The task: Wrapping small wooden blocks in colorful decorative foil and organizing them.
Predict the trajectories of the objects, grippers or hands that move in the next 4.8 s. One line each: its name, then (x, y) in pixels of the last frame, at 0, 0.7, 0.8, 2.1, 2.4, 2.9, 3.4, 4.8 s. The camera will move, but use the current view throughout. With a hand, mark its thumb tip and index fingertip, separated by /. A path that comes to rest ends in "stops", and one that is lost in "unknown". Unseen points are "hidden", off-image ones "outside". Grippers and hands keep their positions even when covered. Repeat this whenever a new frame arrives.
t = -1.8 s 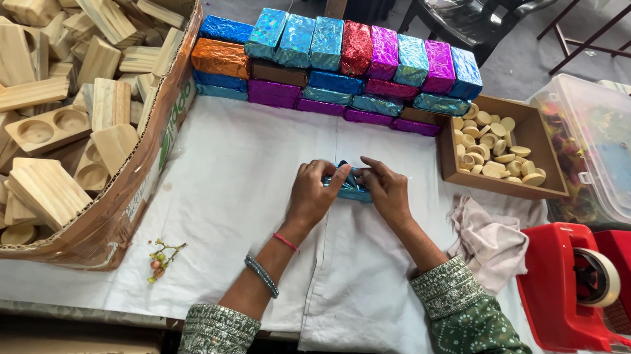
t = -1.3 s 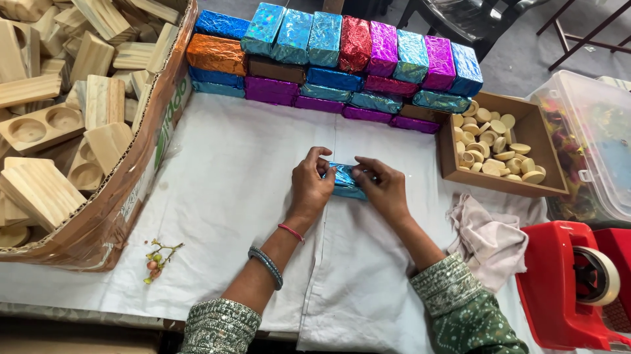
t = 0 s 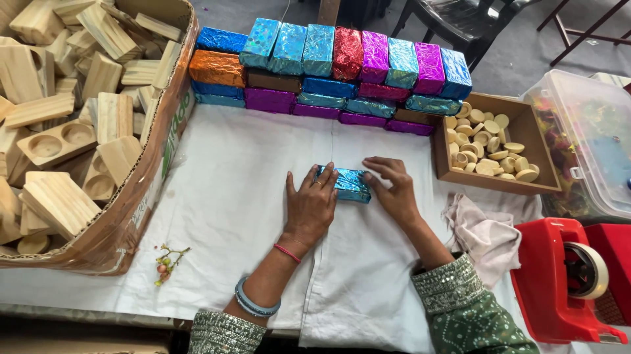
light blue foil-wrapped block: (345, 184) (349, 184) (349, 185) (348, 185) (347, 184) (358, 191) (357, 189) (366, 188)
piece of clear tape: hidden hidden hidden hidden hidden (629, 343) (614, 320) outside
left hand: (336, 191)/(335, 172) (339, 203)/(339, 172) (340, 205)/(339, 173) (347, 210)/(340, 185) (342, 212)/(338, 185) (348, 223)/(346, 195) (350, 222)/(348, 192) (357, 218)/(358, 188)
right hand: (365, 175)/(363, 162) (376, 185)/(374, 165) (375, 186)/(372, 166) (366, 191)/(366, 172) (462, 246)/(460, 225) outside (623, 330)/(616, 334) outside

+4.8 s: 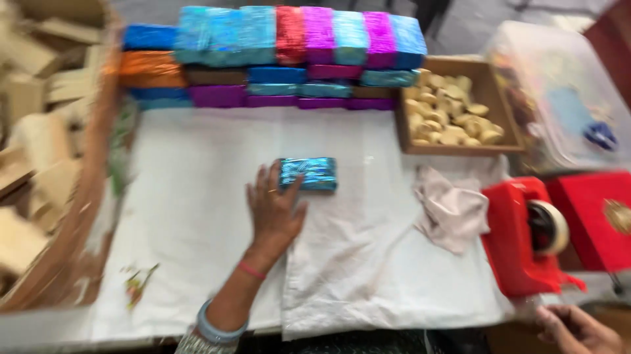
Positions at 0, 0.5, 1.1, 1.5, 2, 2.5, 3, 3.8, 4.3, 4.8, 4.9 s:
light blue foil-wrapped block: (308, 174) (294, 173) (297, 165) (297, 164) (300, 162) (301, 162) (305, 163) (307, 157) (308, 159) stops
piece of clear tape: (532, 309) (287, 166) (280, 158) hidden hidden hidden hidden hidden hidden hidden hidden
left hand: (305, 206)/(300, 176) (298, 202)/(291, 171) (296, 195)/(291, 165) (296, 195)/(291, 164) (295, 193)/(291, 166) (287, 163)/(277, 168) (291, 153)/(274, 156) (287, 166)/(277, 145) (286, 166)/(273, 140) (286, 158)/(290, 157) (285, 159)/(288, 158)
right hand: (542, 309)/(540, 310) (292, 164)/(297, 166) (280, 156)/(288, 153) (282, 159)/(297, 135) (324, 146)/(328, 143) (315, 156)/(328, 148) (317, 158)/(329, 157) (327, 162)/(334, 135) (325, 178)/(328, 138) (327, 177)/(324, 141) (328, 174)/(326, 137)

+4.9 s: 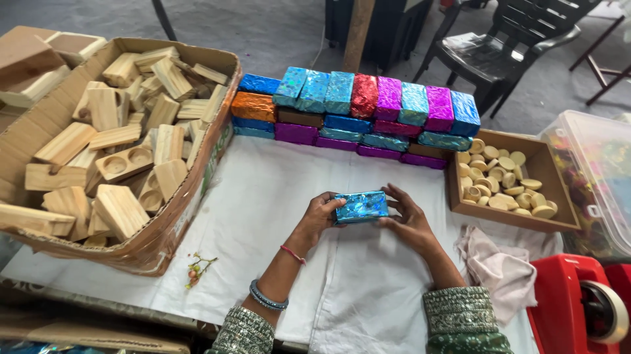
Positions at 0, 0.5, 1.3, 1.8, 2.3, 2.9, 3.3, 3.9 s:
light blue foil-wrapped block: (361, 206) (279, 125) (264, 87) (268, 89) (261, 91) (267, 89) stops
left hand: (344, 199)/(346, 200) (263, 137)/(257, 139) (253, 90)/(247, 94) (299, 60)/(298, 54) (296, 64)/(292, 76) (250, 64)/(259, 68) (268, 70)/(267, 72) (314, 88)/(296, 70)
right hand: (380, 222)/(385, 189) (380, 212)/(386, 194) (375, 225)/(379, 208) stops

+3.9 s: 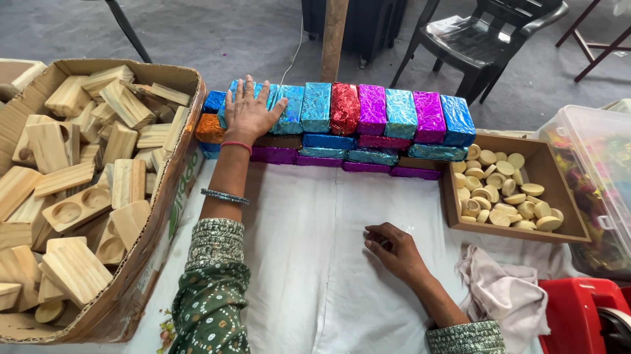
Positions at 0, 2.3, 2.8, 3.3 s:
pale pink cloth: (501, 293) (494, 280) (419, 250) (342, 242)
right hand: (367, 242)/(367, 230) (469, 277)/(490, 248) (411, 245)/(408, 236) (340, 247)/(340, 229)

